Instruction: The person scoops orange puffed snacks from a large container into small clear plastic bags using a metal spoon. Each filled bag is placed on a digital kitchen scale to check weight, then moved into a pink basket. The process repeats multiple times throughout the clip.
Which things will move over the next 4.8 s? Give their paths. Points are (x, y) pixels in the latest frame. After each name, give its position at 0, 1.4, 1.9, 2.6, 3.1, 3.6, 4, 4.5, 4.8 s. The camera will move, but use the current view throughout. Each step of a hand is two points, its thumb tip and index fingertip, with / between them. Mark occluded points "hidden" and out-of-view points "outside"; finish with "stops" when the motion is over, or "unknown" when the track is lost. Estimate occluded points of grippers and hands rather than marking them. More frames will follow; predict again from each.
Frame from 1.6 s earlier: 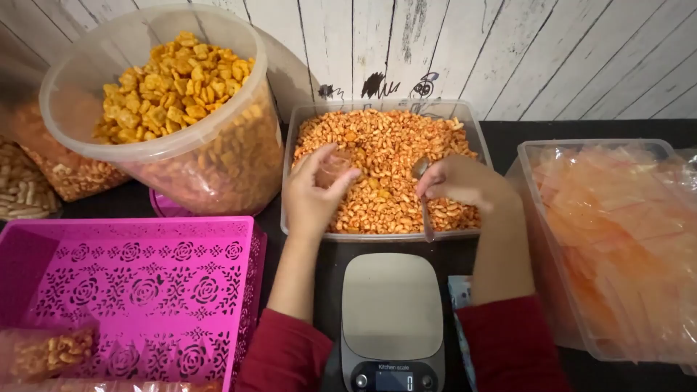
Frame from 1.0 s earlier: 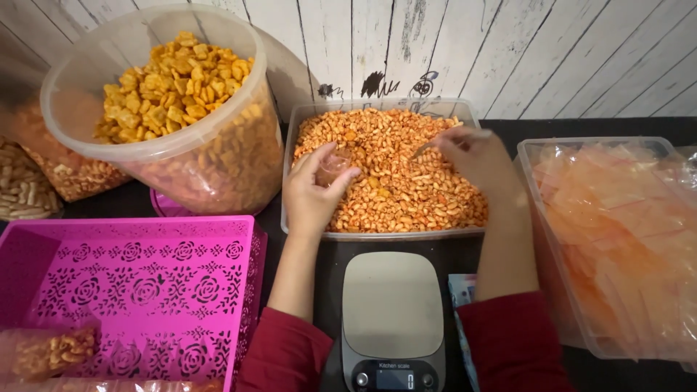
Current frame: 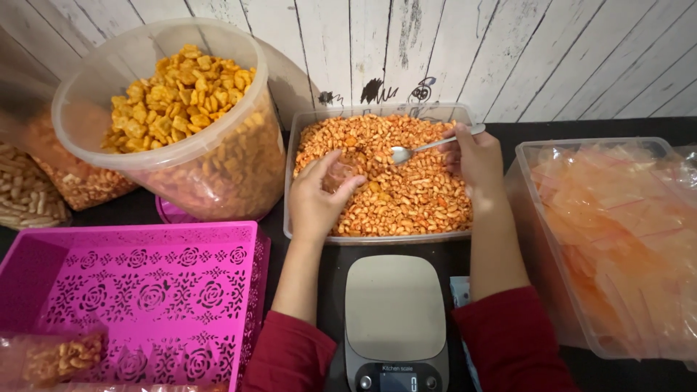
metal spoon: (436, 144) (407, 151) (417, 149) (402, 154) (418, 143) (380, 153) (419, 141) (405, 151) (408, 150)
small clear plastic bag: (341, 174) (328, 171) (326, 170) (328, 171) (331, 171) (342, 180) (324, 171) stops
left hand: (367, 182)/(340, 153) (346, 167)/(321, 143) (348, 166)/(321, 143) (351, 168)/(325, 144) (355, 170)/(328, 145) (369, 184)/(342, 148) (346, 166)/(317, 142) stops
right hand: (461, 129)/(444, 136) (423, 134)/(415, 140) (439, 133)/(428, 139) (421, 137)/(410, 144) (441, 127)/(428, 135) (392, 138)/(384, 145) (434, 125)/(429, 131) (424, 135)/(415, 141) (427, 134)/(418, 141)

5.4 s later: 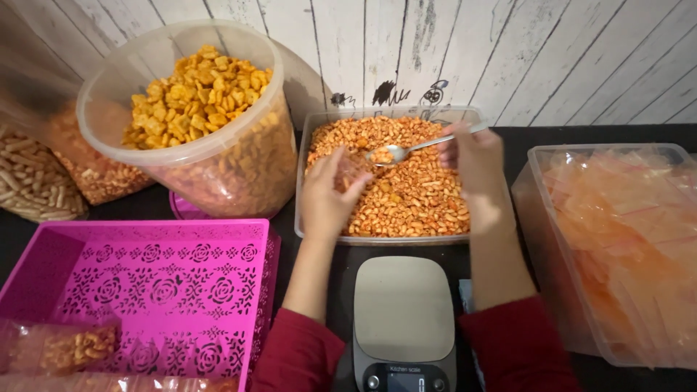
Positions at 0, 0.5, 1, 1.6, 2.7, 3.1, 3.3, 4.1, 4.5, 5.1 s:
metal spoon: (431, 143) (419, 136) (423, 150) (423, 153) (432, 137) (423, 136) (435, 131) (445, 209) stops
small clear plastic bag: (350, 173) (349, 171) (339, 169) (340, 170) (348, 172) (354, 174) (351, 174) (385, 225) (396, 308) (401, 313)
left hand: (375, 180)/(347, 148) (374, 177)/(344, 144) (360, 169)/(331, 141) (360, 170)/(331, 142) (372, 175)/(342, 145) (377, 179)/(348, 146) (374, 177)/(346, 145) (387, 205)/(383, 195) (409, 284)/(403, 271) (341, 261)/(341, 263)
right hand: (455, 129)/(445, 134) (446, 117)/(431, 128) (443, 135)/(436, 141) (443, 138)/(434, 145) (464, 121)/(450, 129) (454, 120)/(439, 123) (469, 112)/(453, 122) (429, 244)/(442, 216) (412, 284)/(409, 276) (441, 277)/(431, 262)

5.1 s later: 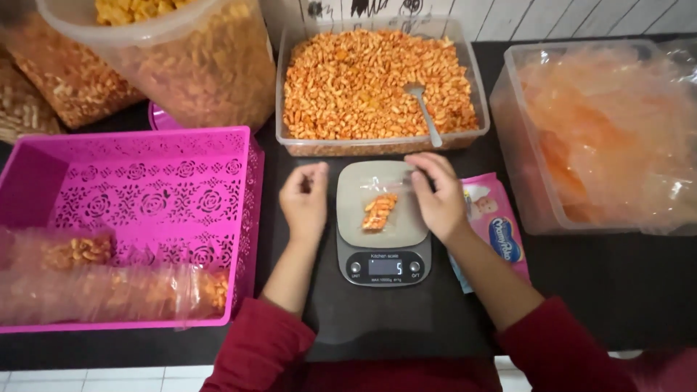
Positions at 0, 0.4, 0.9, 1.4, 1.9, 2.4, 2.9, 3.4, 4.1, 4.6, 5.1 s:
small clear plastic bag: (379, 208) (379, 208) (381, 209) (319, 201) (60, 239) (69, 259) (82, 250) (88, 253) (83, 246) stops
left hand: (323, 167)/(323, 169) (321, 164)/(322, 168) (379, 192)/(366, 178) (334, 200)/(320, 157) (55, 225)/(67, 239) (40, 269)/(52, 276) (75, 247)/(59, 228) (74, 252)/(80, 253) (350, 100)/(337, 89) (335, 117)/(330, 118) (332, 119)/(331, 118)
right hand: (417, 173)/(408, 159) (434, 165)/(429, 154) (431, 164)/(430, 156) (441, 163)/(433, 154) (433, 161)/(426, 156) (433, 159)/(426, 153) (433, 162)/(426, 156) (433, 161)/(430, 154) (421, 167)/(415, 159) (429, 178)/(425, 170) (667, 122)/(655, 117)

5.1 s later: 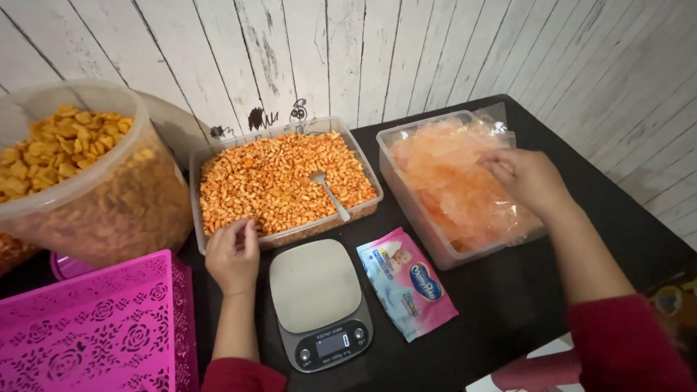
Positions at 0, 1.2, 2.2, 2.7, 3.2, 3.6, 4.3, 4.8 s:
metal spoon: (330, 195) (330, 195) (330, 195) (330, 195) hidden hidden (329, 195) (321, 165)
small clear plastic bag: hidden (455, 154) (398, 147) (272, 193) (244, 188) (258, 194) (255, 190) (241, 189)
left hand: (248, 221)/(247, 220) (252, 222)/(249, 223) (245, 217)/(244, 217) (261, 188)/(257, 184) (251, 187)/(238, 204) (265, 194)/(250, 187) (278, 198)/(249, 167) (263, 188)/(229, 168)
right hand: (489, 166)/(482, 163) (470, 154)/(456, 155) (406, 139)/(396, 131) (280, 202)/(291, 181) (262, 178)/(250, 178) (264, 191)/(254, 185) (318, 198)/(328, 189) (318, 162)/(300, 161)

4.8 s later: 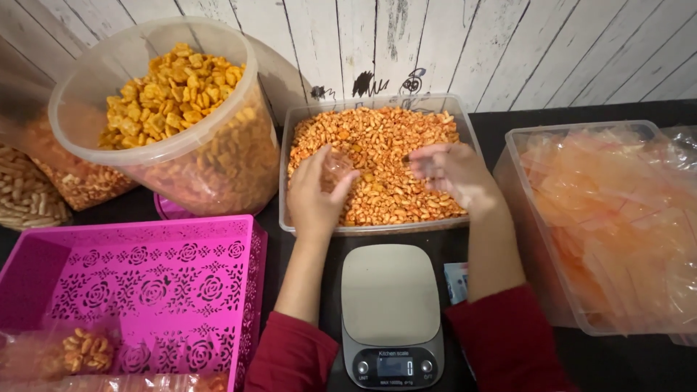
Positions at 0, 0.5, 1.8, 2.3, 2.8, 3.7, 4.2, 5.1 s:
metal spoon: (433, 163) (424, 144) (407, 176) (385, 188) (426, 169) (445, 140) (410, 150) (426, 142)
right hand: (431, 158)/(408, 152) (441, 133)/(434, 141) (411, 143)/(413, 161) (392, 155)/(394, 166) (438, 134)/(438, 146) (453, 117)/(447, 133) (424, 132)/(415, 144) (445, 120)/(431, 136)

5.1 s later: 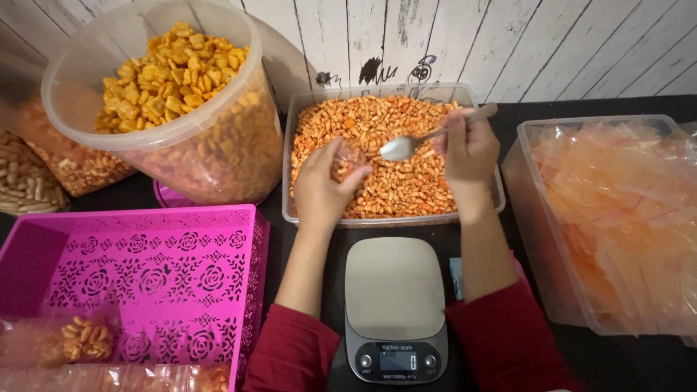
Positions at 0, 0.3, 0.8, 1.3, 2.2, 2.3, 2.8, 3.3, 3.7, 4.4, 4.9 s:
metal spoon: (438, 132) (411, 144) (428, 136) (428, 131) (426, 137) (434, 129) (367, 146) (426, 177) (422, 208) stops
small clear plastic bag: (347, 164) (344, 162) (347, 164) (354, 167) (344, 163) (349, 162) (340, 166) (347, 171) (374, 202) (396, 296) (395, 294)
left hand: (376, 172)/(343, 139) (371, 168)/(337, 138) (374, 169)/(341, 138) (380, 179)/(349, 139) (370, 168)/(337, 132) (375, 171)/(341, 134) (372, 169)/(340, 133) (321, 142)/(335, 123) (364, 173)/(380, 159) (377, 276)/(376, 267) (332, 244)/(334, 239)
right hand: (458, 109)/(441, 126) (424, 123)/(416, 138) (452, 119)/(437, 131) (456, 112)/(441, 122) (450, 118)/(436, 130) (457, 111)/(443, 122) (362, 140)/(356, 145) (419, 183)/(422, 172) (405, 251)/(412, 202) (413, 273)/(410, 266) (458, 256)/(452, 270)

